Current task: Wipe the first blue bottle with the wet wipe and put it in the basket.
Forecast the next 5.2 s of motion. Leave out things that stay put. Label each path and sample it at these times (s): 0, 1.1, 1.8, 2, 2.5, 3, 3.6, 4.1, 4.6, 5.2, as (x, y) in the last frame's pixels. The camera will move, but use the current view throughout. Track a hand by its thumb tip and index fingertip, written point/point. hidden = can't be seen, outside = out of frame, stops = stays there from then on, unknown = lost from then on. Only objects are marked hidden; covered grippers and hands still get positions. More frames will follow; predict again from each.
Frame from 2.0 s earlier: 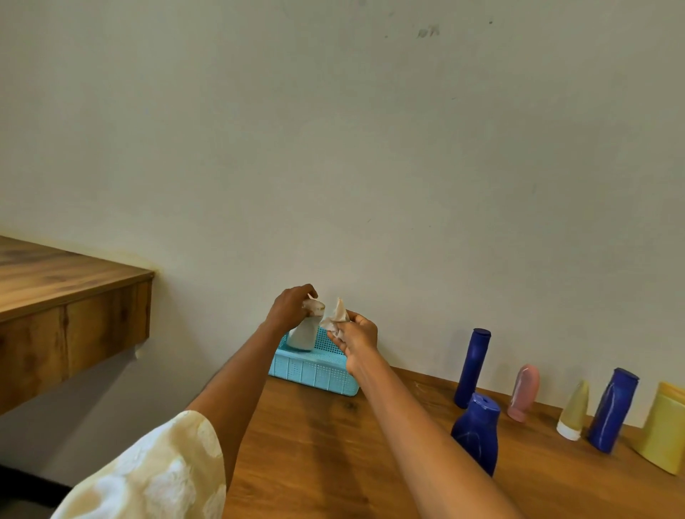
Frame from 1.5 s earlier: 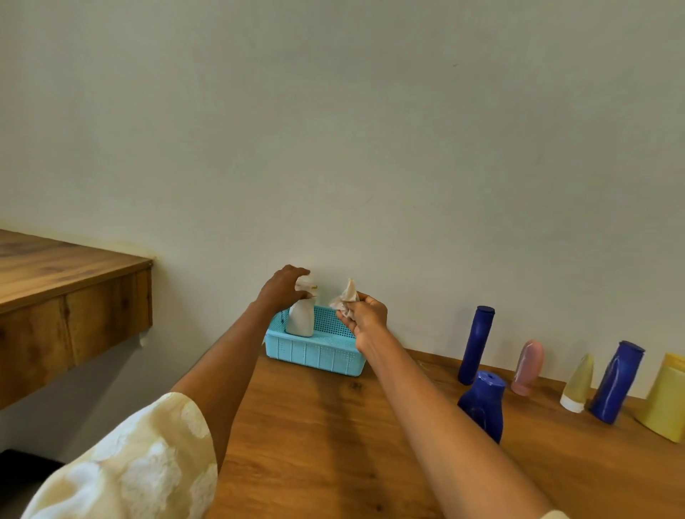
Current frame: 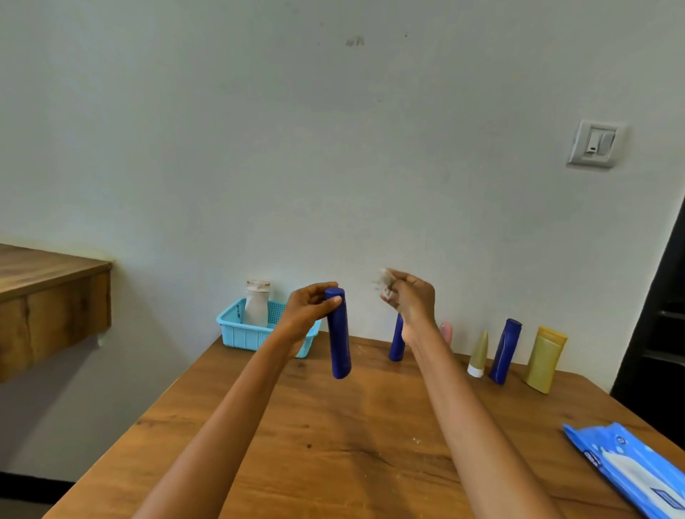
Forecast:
crumpled wet wipe: (386, 282) (335, 297) (329, 328) (328, 296) (313, 297) (305, 315) (327, 329) (328, 329) (337, 325) (342, 301)
dark blue bottle: (338, 333) (336, 310) (319, 302) (330, 309) (323, 314) (311, 305) (307, 301) (312, 299) (317, 298) (331, 307)
left hand: (339, 300)/(337, 286) (323, 271)/(324, 263) (307, 267)/(304, 258) (319, 270)/(314, 261) (314, 273)/(309, 269) (302, 268)/(291, 260) (290, 265)/(279, 254) (296, 265)/(282, 254) (298, 262)/(292, 248) (315, 267)/(315, 251)
right hand: (383, 275)/(381, 272) (338, 286)/(336, 280) (333, 317)/(332, 308) (332, 286)/(332, 280) (316, 291)/(317, 287) (308, 312)/(307, 302) (330, 322)/(330, 312) (328, 329)/(337, 308) (340, 315)/(346, 307) (345, 299)/(353, 287)

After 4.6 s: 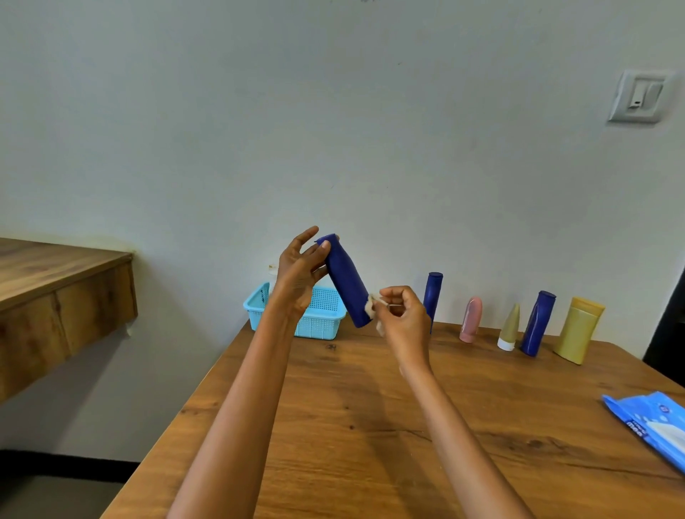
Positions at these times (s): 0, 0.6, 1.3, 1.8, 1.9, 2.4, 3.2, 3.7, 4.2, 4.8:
crumpled wet wipe: (372, 308) (378, 283) (394, 280) (383, 280) (388, 282) (403, 282) (373, 281) (372, 282) (376, 276) (380, 276)
dark blue bottle: (347, 280) (363, 288) (379, 315) (377, 308) (380, 308) (386, 312) (378, 300) (368, 290) (365, 288) (374, 289)
left hand: (329, 245)/(319, 230) (347, 249)/(344, 232) (381, 277)/(380, 253) (375, 261)/(366, 248) (379, 261)/(368, 249) (379, 268)/(387, 270) (374, 259)/(373, 250) (358, 253)/(357, 246) stops
right hand: (375, 297)/(381, 289) (381, 281)/(388, 268) (399, 276)/(404, 264) (374, 280)/(380, 261) (374, 280)/(382, 262) (394, 281)/(402, 265) (379, 279)/(382, 264) (373, 273)/(378, 272) (371, 265)/(377, 265) (383, 269)/(383, 261)

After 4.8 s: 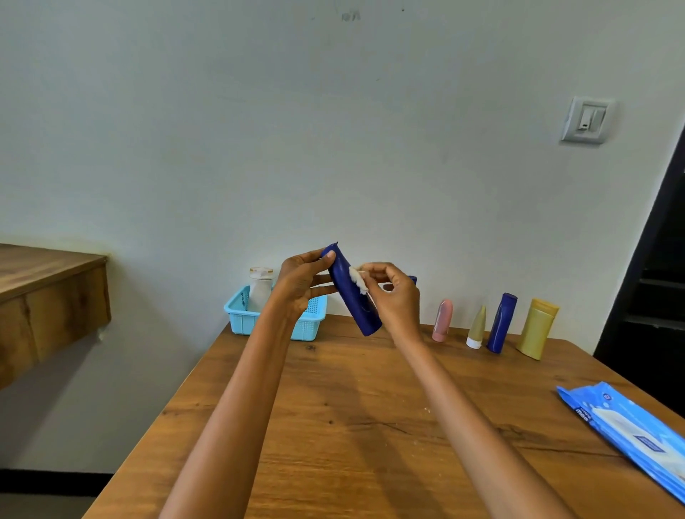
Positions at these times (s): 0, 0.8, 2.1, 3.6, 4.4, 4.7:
crumpled wet wipe: (358, 279) (364, 315) (362, 260) (369, 339) (350, 287) (362, 314)
dark blue bottle: (352, 291) (336, 290) (361, 298) (363, 294) (342, 282) (341, 285)
left hand: (335, 256)/(332, 253) (319, 260)/(314, 258) (352, 266)/(352, 257) (368, 266)/(355, 250) (342, 258)/(327, 260) (332, 260)/(321, 259)
right hand: (360, 273)/(361, 266) (369, 315)/(368, 299) (363, 255)/(358, 247) (368, 317)/(354, 336) (351, 307)/(353, 279) (364, 332)/(364, 306)

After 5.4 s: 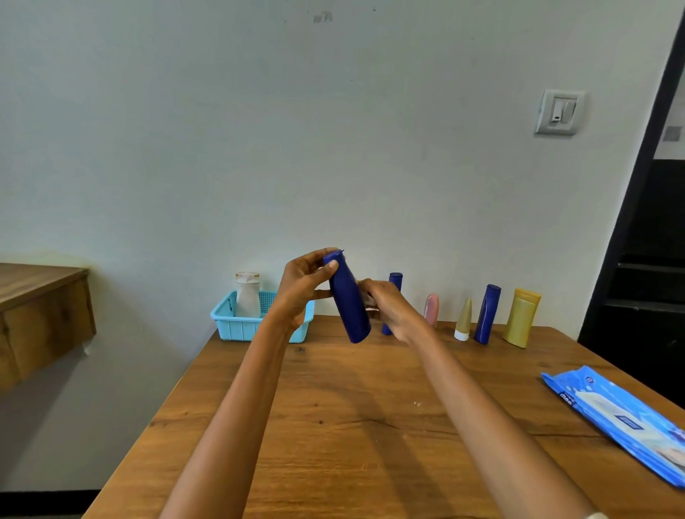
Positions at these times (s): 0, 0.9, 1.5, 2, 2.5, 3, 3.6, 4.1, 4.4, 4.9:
crumpled wet wipe: hidden (351, 309) (367, 281) (365, 271) (358, 269) (349, 280) (334, 304) (350, 325) (358, 336) (323, 297)
dark blue bottle: (348, 296) (340, 299) (355, 312) (357, 309) (355, 304) (342, 316) (321, 300) (333, 295) (339, 299) (300, 281)
left hand: (336, 264)/(338, 251) (345, 268)/(329, 257) (353, 275)/(354, 269) (350, 270)/(347, 269) (350, 276)/(349, 268) (341, 272)/(339, 273) (313, 265)/(309, 268) (321, 264)/(316, 254) (338, 271)/(329, 256) (301, 258)/(288, 248)
right hand: (357, 287)/(350, 295) (352, 301)/(350, 296) (359, 283)/(358, 277) (366, 280)/(366, 262) (353, 284)/(355, 257) (347, 299)/(348, 271) (333, 323)/(335, 289) (347, 303)/(340, 308) (347, 325)/(346, 325) (318, 296)/(314, 296)

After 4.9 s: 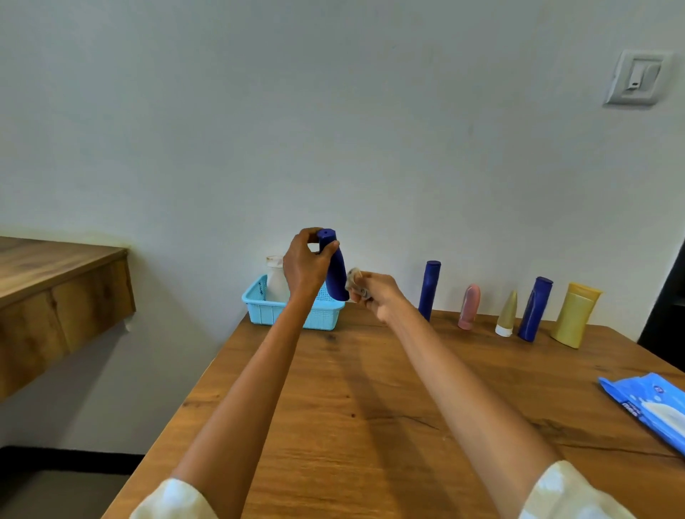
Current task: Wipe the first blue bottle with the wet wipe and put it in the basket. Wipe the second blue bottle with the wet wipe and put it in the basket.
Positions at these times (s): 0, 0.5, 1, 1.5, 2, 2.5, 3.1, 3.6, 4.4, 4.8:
crumpled wet wipe: (356, 284) (326, 273) (327, 277) (355, 267) (444, 240) (445, 255) (397, 299) (408, 305) (390, 284) (405, 309)
dark blue bottle: (334, 266) (307, 274) stops
dark blue bottle: (428, 290) (428, 290) (428, 290) (428, 290) (428, 290) (422, 288) (390, 295) (397, 312) (384, 289) (381, 292)
left hand: (334, 242)/(321, 231) (311, 251)/(307, 245) (305, 254)/(304, 245) (336, 246)/(331, 233) (433, 269)/(413, 250) (425, 261)/(419, 253) (390, 270)/(388, 266) (389, 276)/(388, 272) (382, 261)/(381, 261) (365, 259)/(359, 259)
right hand: (351, 282)/(346, 282) (324, 266)/(322, 269) (325, 270)/(320, 277) (359, 261)/(351, 260) (448, 238)/(436, 243) (451, 253)/(448, 240) (400, 307)/(401, 281) (411, 315)/(411, 289) (394, 296)/(391, 268) (404, 322)/(408, 291)

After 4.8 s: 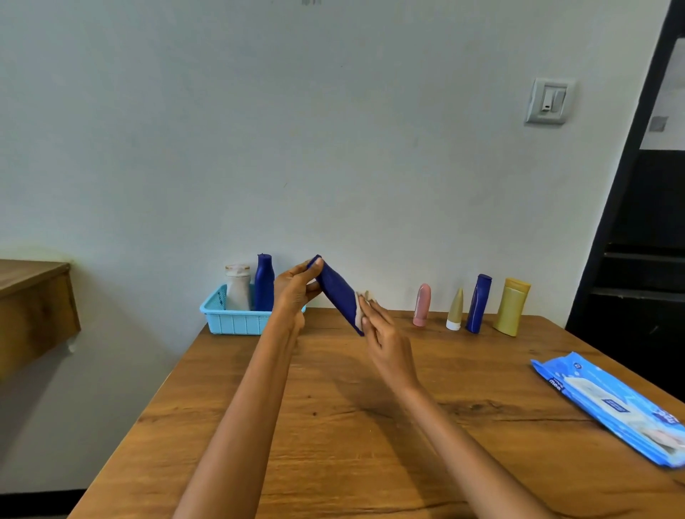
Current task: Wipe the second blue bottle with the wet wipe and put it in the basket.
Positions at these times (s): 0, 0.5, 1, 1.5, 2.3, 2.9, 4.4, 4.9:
crumpled wet wipe: (361, 309) (332, 285) (367, 287) (342, 285) (350, 308) (355, 296) (326, 276) (356, 294)
dark blue bottle: (338, 294) (324, 278) (334, 281) (333, 284) (345, 327) (345, 316) (313, 272) (324, 285)
left hand: (322, 264)/(317, 264) (318, 258)/(313, 261) (321, 255)/(310, 251) (321, 262)/(310, 262) (334, 284)/(341, 274) (341, 275)/(336, 271) (325, 257)/(325, 262) (307, 252)/(302, 257)
right hand: (361, 321)/(363, 292) (342, 307)/(334, 278) (358, 293)/(359, 282) (335, 298)/(347, 273) (336, 297)/(332, 304) (347, 287)/(342, 291) (319, 286)/(331, 256) (347, 312)/(357, 283)

